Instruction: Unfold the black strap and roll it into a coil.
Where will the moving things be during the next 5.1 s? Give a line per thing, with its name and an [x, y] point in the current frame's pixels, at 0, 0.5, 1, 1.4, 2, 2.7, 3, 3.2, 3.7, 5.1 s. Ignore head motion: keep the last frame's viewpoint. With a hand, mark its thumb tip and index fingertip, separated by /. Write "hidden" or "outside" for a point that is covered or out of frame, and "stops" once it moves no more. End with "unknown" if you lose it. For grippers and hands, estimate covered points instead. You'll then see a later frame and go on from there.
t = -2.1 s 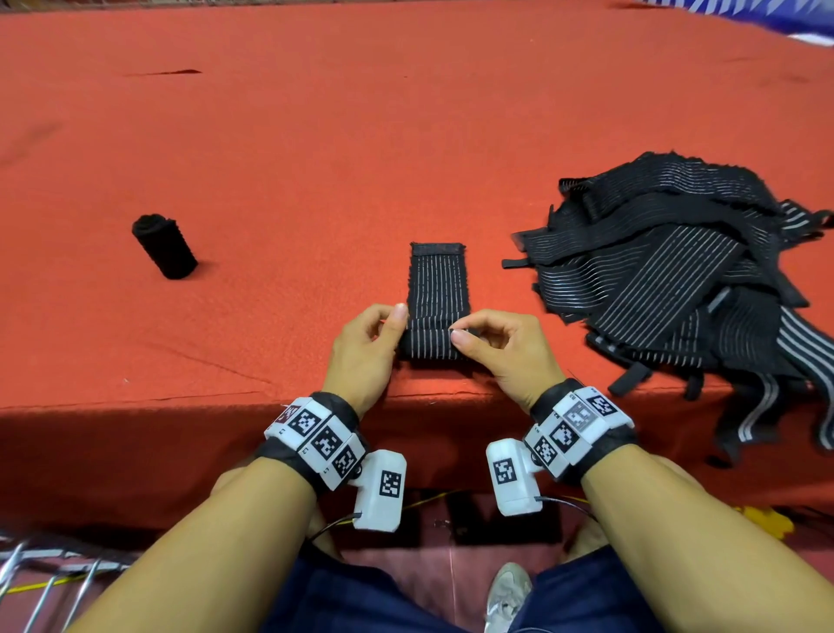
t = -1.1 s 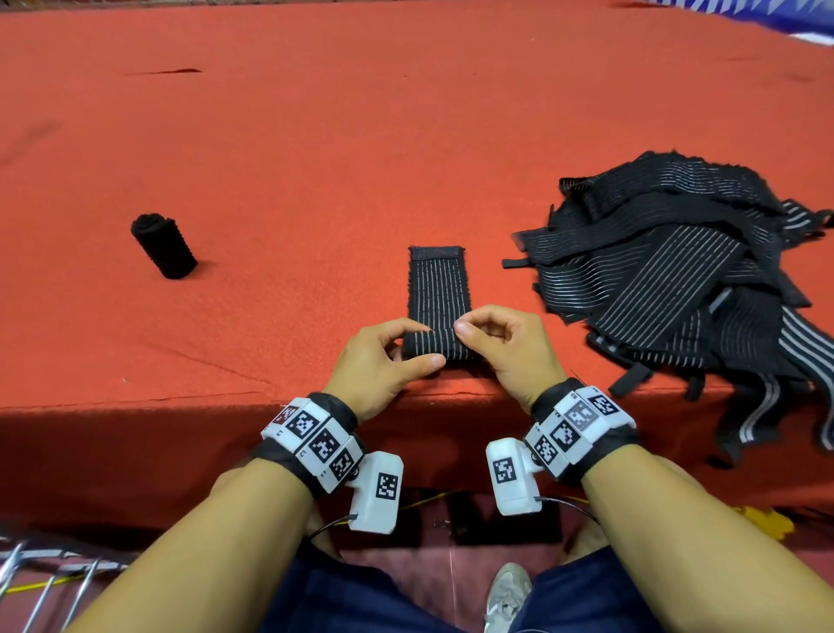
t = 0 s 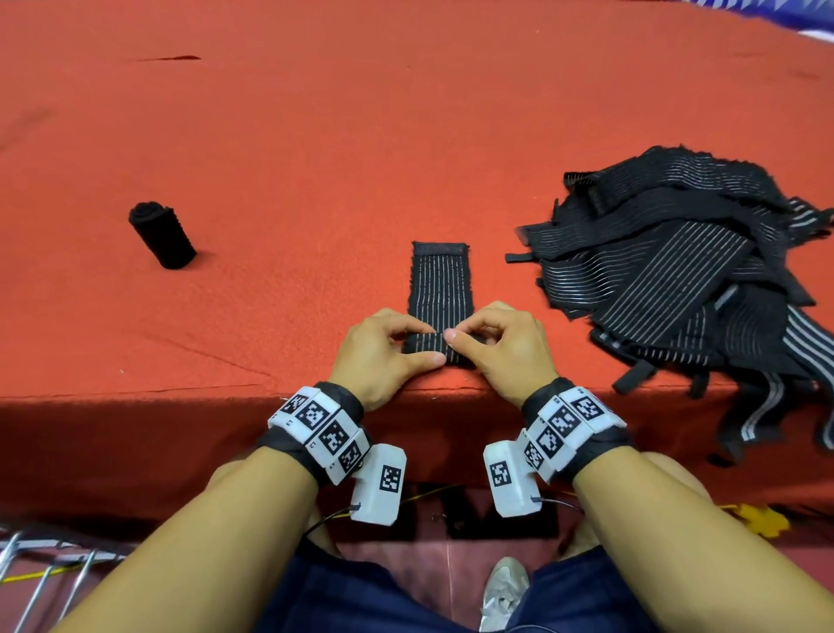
black striped elastic strap: [440, 307] [439, 306] [438, 300] [439, 297] [439, 294] [438, 300] [439, 303] [438, 306] [442, 313] [442, 326]
left hand: [444, 356]/[433, 332] [444, 330]/[434, 317] [444, 337]/[434, 315] [440, 318]/[440, 309] [438, 329]/[432, 307] [439, 326]/[430, 300] [435, 325]/[427, 313] [431, 314]/[426, 311] [440, 333]/[437, 311] [435, 310]/[429, 316]
right hand: [448, 332]/[455, 336] [455, 332]/[454, 317] [452, 310]/[450, 322] [450, 328]/[449, 306] [456, 314]/[452, 308] [458, 316]/[463, 309] [457, 313]/[457, 313] [456, 325]/[455, 304] [454, 317]/[450, 309] [447, 317]/[455, 317]

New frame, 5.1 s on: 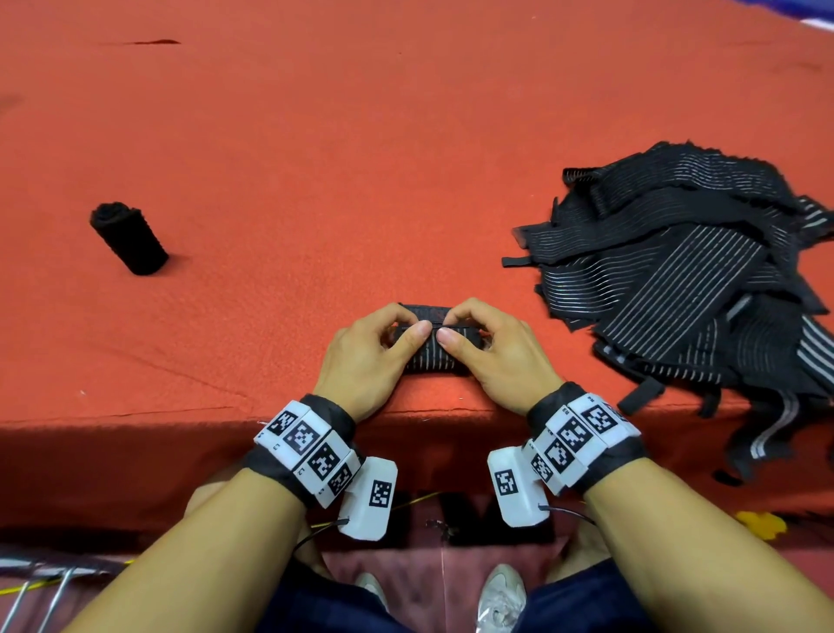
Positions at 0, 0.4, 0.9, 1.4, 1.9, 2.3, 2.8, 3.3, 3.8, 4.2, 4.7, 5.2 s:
black striped elastic strap: [434, 342] [434, 338] [431, 341] [436, 337] [434, 328] [436, 328] [432, 324] [370, 294] [176, 270] [100, 260] [119, 270] [111, 272]
left hand: [426, 324]/[420, 330] [432, 340]/[427, 330] [436, 357]/[432, 320] [429, 338]/[426, 316] [433, 330]/[427, 323] [444, 344]/[427, 324] [436, 339]/[416, 331] [389, 325]/[343, 297] [166, 313]/[127, 259] [99, 307]/[58, 249] [115, 307]/[70, 257] [165, 269]/[162, 256]
right hand: [439, 332]/[448, 331] [442, 330]/[442, 319] [444, 327]/[440, 325] [447, 333]/[440, 319] [434, 350]/[439, 306] [443, 321]/[433, 330] [440, 330]/[440, 327] [380, 308]/[394, 307] [174, 308]/[173, 259] [89, 315]/[91, 242] [101, 326]/[129, 253] [172, 308]/[172, 281]

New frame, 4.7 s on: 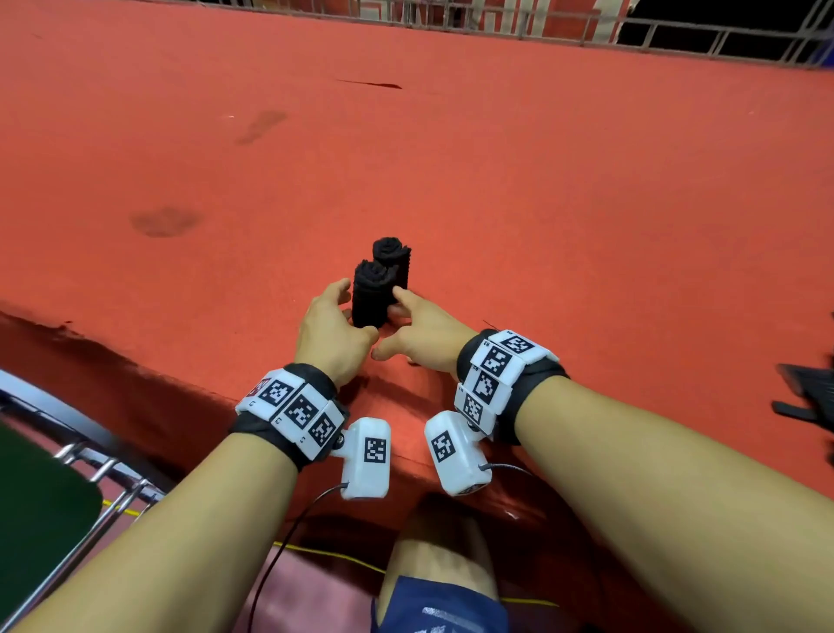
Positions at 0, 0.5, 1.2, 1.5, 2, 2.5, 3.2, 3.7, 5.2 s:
left hand: [375, 334]/[350, 278] [454, 324]/[458, 312] outside outside outside outside outside [768, 348]/[802, 316] outside
right hand: [373, 354]/[395, 287] [450, 363]/[447, 333] outside outside outside outside outside outside outside

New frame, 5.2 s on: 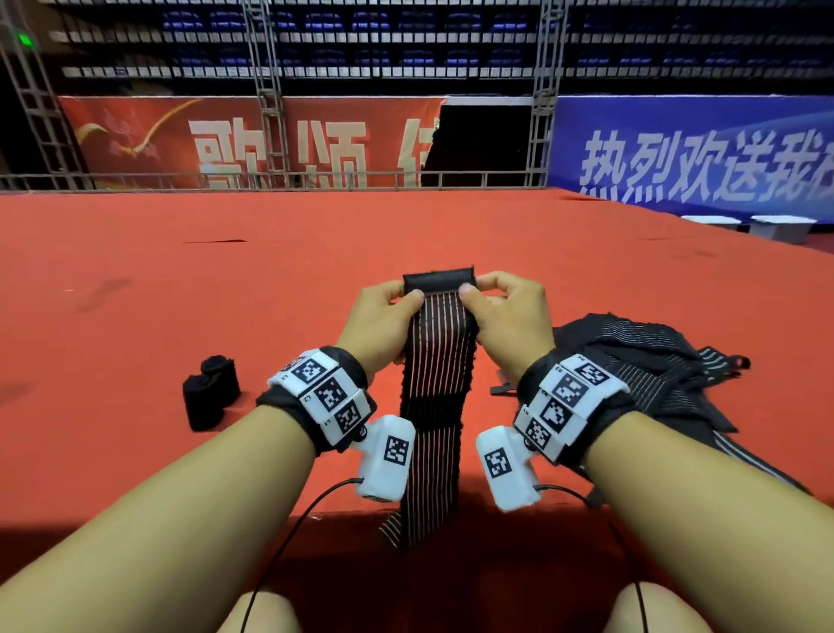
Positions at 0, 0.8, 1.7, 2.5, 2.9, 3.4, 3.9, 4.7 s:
black striped elastic strap: [434, 405] [432, 423] [433, 416] [430, 438] [434, 455] stops
left hand: [416, 293]/[431, 297] [441, 418]/[430, 420] [434, 438]/[445, 428] [418, 382]/[413, 364] [430, 407]/[429, 395] [432, 441]/[429, 399] [429, 444]/[429, 384] [429, 440]/[428, 387]
right hand: [460, 286]/[459, 296] [455, 343]/[457, 353] [452, 335]/[452, 342] [443, 354]/[445, 336] [443, 399]/[441, 389] [439, 417]/[436, 402] [436, 420]/[442, 392] [526, 375]/[549, 364]

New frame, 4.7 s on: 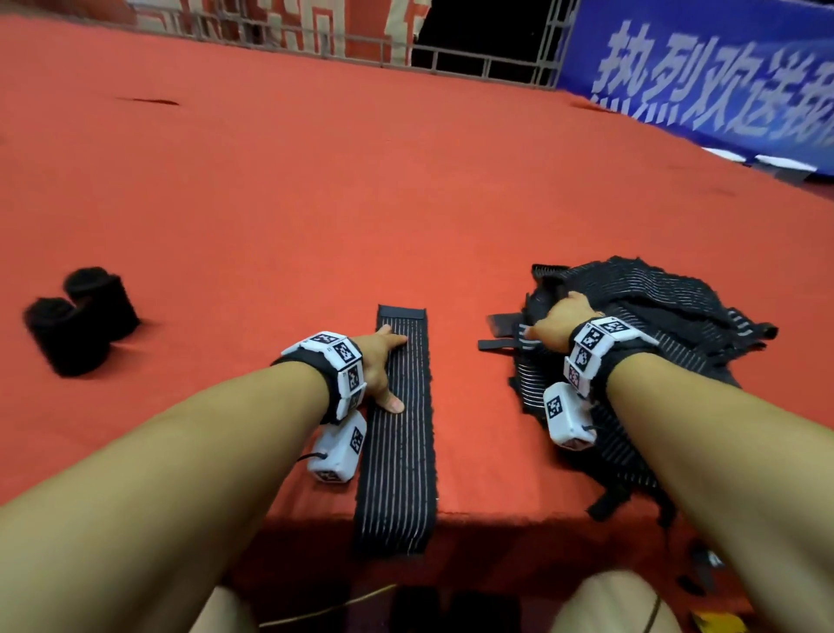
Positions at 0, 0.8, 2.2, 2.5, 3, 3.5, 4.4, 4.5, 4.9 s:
black striped elastic strap: hidden hidden [496, 338] [444, 337] [407, 277] [421, 317] [437, 355] [430, 351] [441, 361]
left hand: [397, 405]/[402, 332] [396, 408]/[401, 334] [407, 405]/[411, 337] [413, 332]/[427, 325] [343, 266]/[365, 268] [409, 349]/[428, 334] [400, 250]/[365, 227] [389, 269]/[368, 225] [434, 309]/[427, 217]
right hand: [527, 329]/[557, 317] [538, 335]/[561, 344] [403, 331]/[416, 337] [434, 309]/[448, 319] [498, 338]/[509, 347] [425, 256]/[403, 288] [433, 338]/[441, 238] [424, 350]/[431, 254] [485, 261]/[503, 239]

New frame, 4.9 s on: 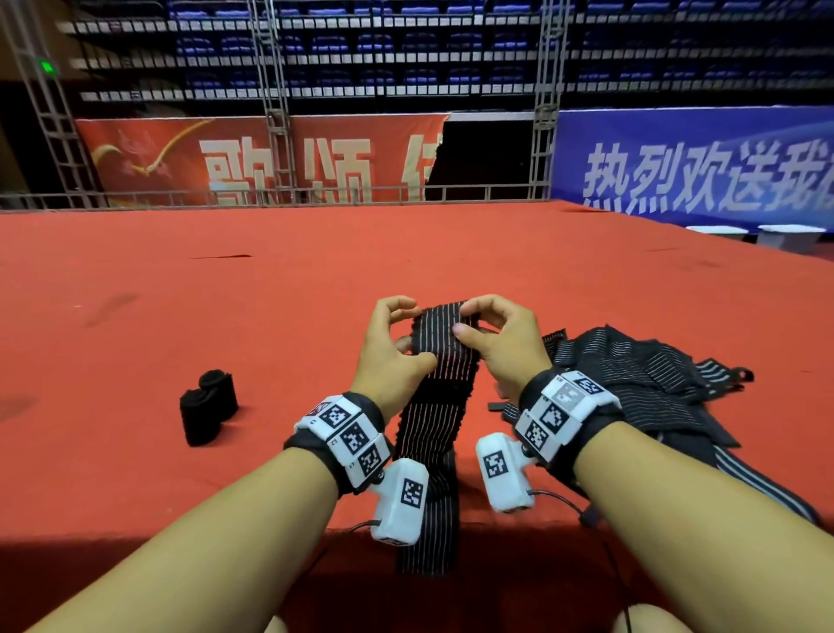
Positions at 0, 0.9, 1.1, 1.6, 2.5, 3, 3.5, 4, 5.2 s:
black striped elastic strap: [437, 389] [449, 384] [423, 398] [414, 368] [453, 372] [445, 416] [435, 438] [419, 454] [427, 473]
left hand: [428, 358]/[418, 310] [428, 320]/[430, 323] [435, 300]/[426, 310] [420, 293]/[427, 287] [452, 460]/[454, 444] [439, 481]/[439, 468] [405, 358]/[414, 366] [395, 384]/[402, 394] [417, 407]/[403, 401]
right hand: [457, 330]/[461, 316] [449, 321]/[460, 289] [437, 310]/[437, 303] [447, 295]/[441, 292] [480, 263]/[479, 268] [465, 292]/[463, 296] [449, 332]/[448, 337] [436, 373]/[440, 384] [434, 384]/[445, 397]

